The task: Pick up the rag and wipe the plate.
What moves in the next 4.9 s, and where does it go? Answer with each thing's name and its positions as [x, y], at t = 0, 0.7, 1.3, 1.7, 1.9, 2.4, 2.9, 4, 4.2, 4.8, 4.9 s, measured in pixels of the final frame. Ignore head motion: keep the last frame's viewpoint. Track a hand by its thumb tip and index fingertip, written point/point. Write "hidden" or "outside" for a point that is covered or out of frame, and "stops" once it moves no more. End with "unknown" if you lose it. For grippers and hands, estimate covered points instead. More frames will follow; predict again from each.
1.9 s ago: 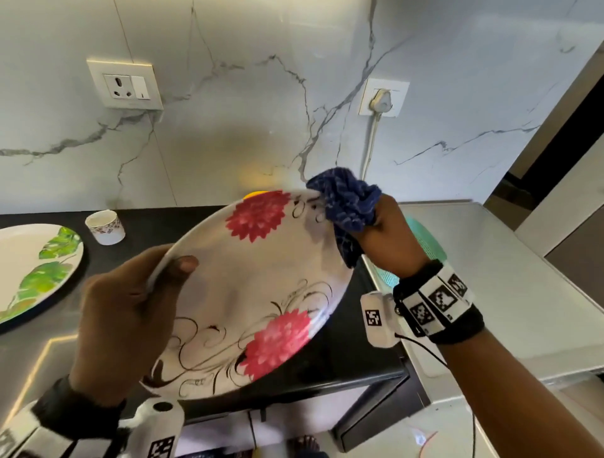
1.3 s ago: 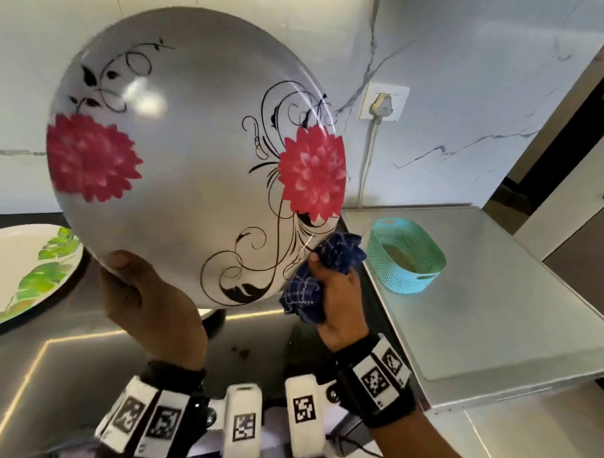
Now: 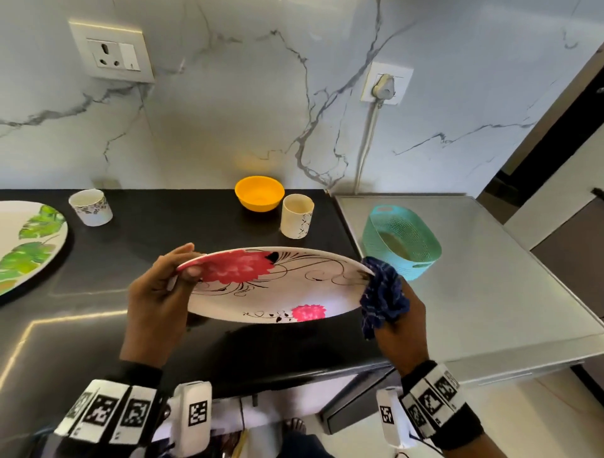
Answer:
white plate with red flowers: [276, 285] [262, 322] [255, 334] [258, 327] [252, 331] [252, 326] [253, 316] [258, 315] [253, 317] [258, 305] [260, 305]
blue checkered rag: [382, 296] [325, 426] [253, 320] [248, 258] [230, 299] [227, 290] [247, 251] [256, 246] [236, 300] [249, 312] [265, 273]
left hand: [198, 256]/[206, 249] [200, 332]/[215, 328] [188, 302]/[211, 299] [202, 300]/[218, 297] [196, 295]/[213, 293] [202, 292]/[214, 291] [203, 294]/[217, 293] [208, 293]/[223, 297] [199, 292]/[216, 292] [201, 284]/[216, 287] [209, 282]/[222, 285]
right hand: [370, 301]/[372, 287] [316, 415]/[315, 384] [257, 324]/[238, 292] [257, 278]/[239, 243] [236, 306]/[216, 275] [240, 297]/[216, 262] [249, 272]/[232, 236] [264, 263]/[246, 231] [240, 317]/[226, 268] [253, 330]/[237, 282] [269, 290]/[256, 254]

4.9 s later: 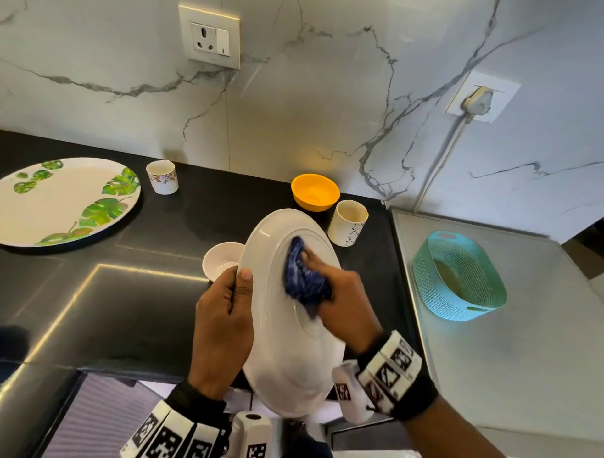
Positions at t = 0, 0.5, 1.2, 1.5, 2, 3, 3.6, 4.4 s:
white plate with red flowers: [294, 314] [290, 311] [294, 310] [288, 301] [285, 305] [282, 305] [275, 304] [275, 315]
blue checkered rag: [305, 278] [287, 311] [315, 285] [280, 370] [287, 401] [306, 375] [304, 388] [339, 297]
left hand: [250, 277]/[261, 283] [239, 279]/[250, 285] [262, 279]/[252, 272] [262, 282]/[241, 268] [258, 288]/[240, 275] [256, 294]/[232, 282] [249, 296]/[229, 279] [246, 318]/[227, 299]
right hand: [306, 297]/[300, 256] [293, 330]/[284, 285] [320, 306]/[313, 278] [289, 393]/[277, 332] [288, 429]/[281, 365] [313, 411]/[301, 366] [311, 418]/[300, 396] [344, 309]/[342, 309]

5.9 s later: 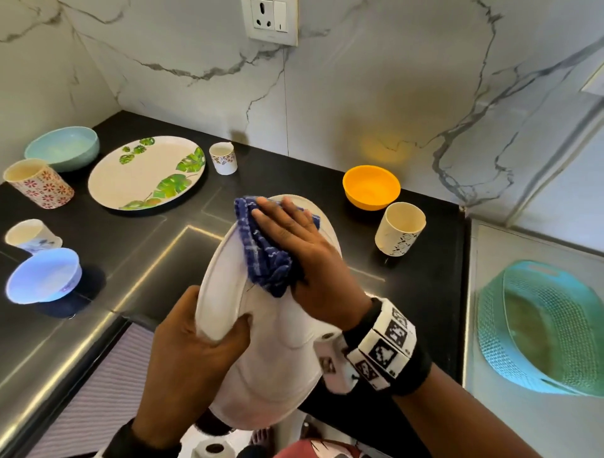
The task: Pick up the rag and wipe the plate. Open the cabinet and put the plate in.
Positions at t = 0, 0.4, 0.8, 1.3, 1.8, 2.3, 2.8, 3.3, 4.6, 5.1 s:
white plate with red flowers: [269, 312] [284, 303] [299, 303] [290, 307] [288, 298] [281, 340] [266, 324] [244, 317] [257, 282] outside
blue checkered rag: [267, 248] [341, 246] [353, 270] [344, 269] [307, 374] [313, 256] [282, 385] [362, 372] [301, 457] [301, 457]
left hand: [264, 327]/[241, 284] [289, 322]/[261, 288] [294, 318]/[278, 299] [268, 319]/[254, 307] [224, 300]/[249, 324] [209, 324]/[245, 318] [189, 305]/[222, 329] [194, 295]/[214, 299] [161, 196]/[189, 185] unknown
right hand: [275, 263]/[267, 202] [338, 273]/[346, 217] [341, 285]/[350, 239] [337, 293]/[345, 247] [321, 399]/[299, 381] [316, 283]/[294, 259] [284, 412]/[259, 374] [367, 385]/[357, 336] unknown

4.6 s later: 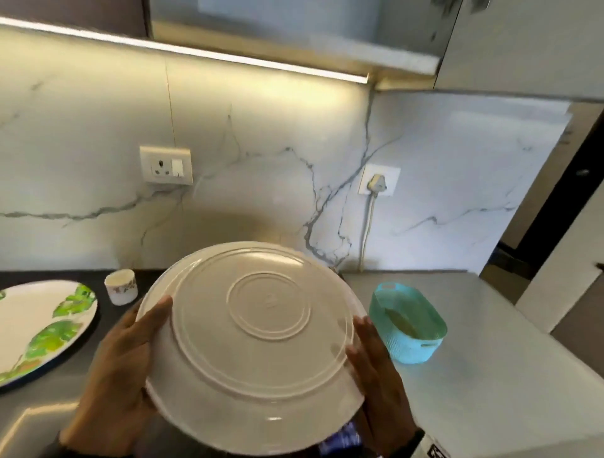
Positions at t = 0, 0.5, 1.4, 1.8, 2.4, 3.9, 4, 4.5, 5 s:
white plate with red flowers: [255, 340] [308, 128] hidden outside outside hidden hidden hidden hidden
blue checkered rag: [341, 439] [341, 439] [341, 439] [341, 439] [341, 439] [341, 439] [341, 439] [322, 398] [331, 399]

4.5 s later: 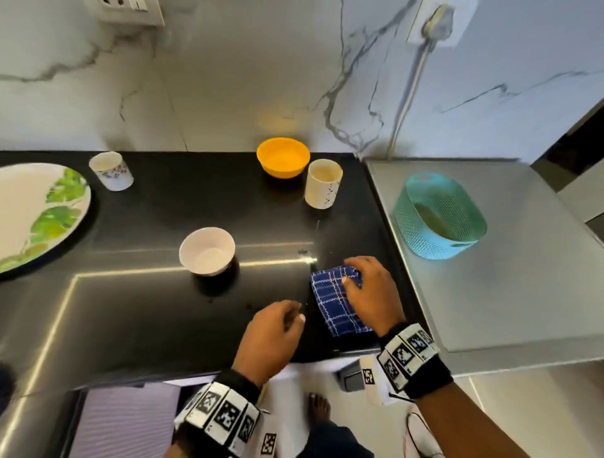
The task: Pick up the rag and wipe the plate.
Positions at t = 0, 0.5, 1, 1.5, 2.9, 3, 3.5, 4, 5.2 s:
blue checkered rag: [338, 299] [346, 296] [300, 286] hidden hidden hidden [356, 297] [318, 300] [308, 317]
white plate with green leaves: [30, 214] [30, 214] [30, 214] [30, 214] hidden hidden [264, 276] [276, 250] [266, 258]
left hand: [303, 316]/[302, 304] [336, 296]/[317, 286] [265, 268]/[269, 267] unknown
right hand: [345, 279]/[343, 261] [341, 289]/[344, 273] [307, 285]/[286, 248] unknown

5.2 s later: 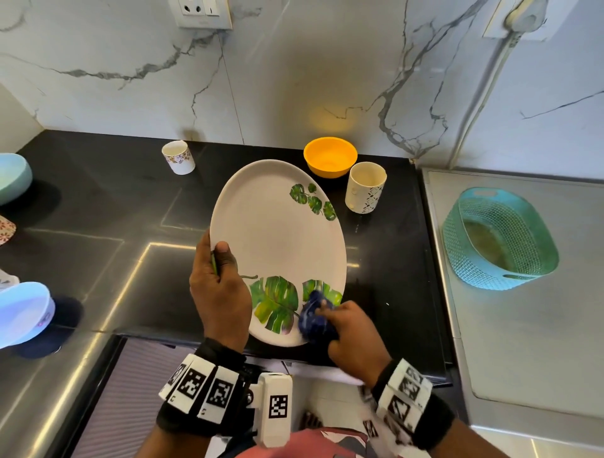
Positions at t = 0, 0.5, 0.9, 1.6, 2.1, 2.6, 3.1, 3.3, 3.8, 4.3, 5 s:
blue checkered rag: [315, 318] [311, 319] [326, 289] [276, 321] [278, 309] [281, 279] [280, 253] [286, 242] [276, 241] [282, 224] [329, 210]
white plate with green leaves: [278, 252] [285, 247] [290, 249] [289, 250] [298, 255] [304, 254] [307, 261] [310, 266] [312, 266] [311, 264] [305, 271]
left hand: [221, 242]/[223, 227] [231, 239]/[230, 222] [237, 249]/[232, 228] [229, 243]/[232, 222] [236, 251]/[234, 227] [248, 254]/[249, 228] [253, 256]/[253, 227] [260, 258]/[255, 228] [264, 262]/[257, 230] [265, 262]/[256, 230] [260, 268]/[250, 236]
right hand: [325, 337]/[310, 307] [325, 337]/[308, 305] [337, 309]/[324, 281] [291, 348]/[270, 307] [277, 335]/[265, 298] [294, 299]/[272, 260] [291, 272]/[274, 231] [297, 264]/[283, 220] [288, 270]/[272, 225] [301, 246]/[280, 209] [337, 224]/[321, 204]

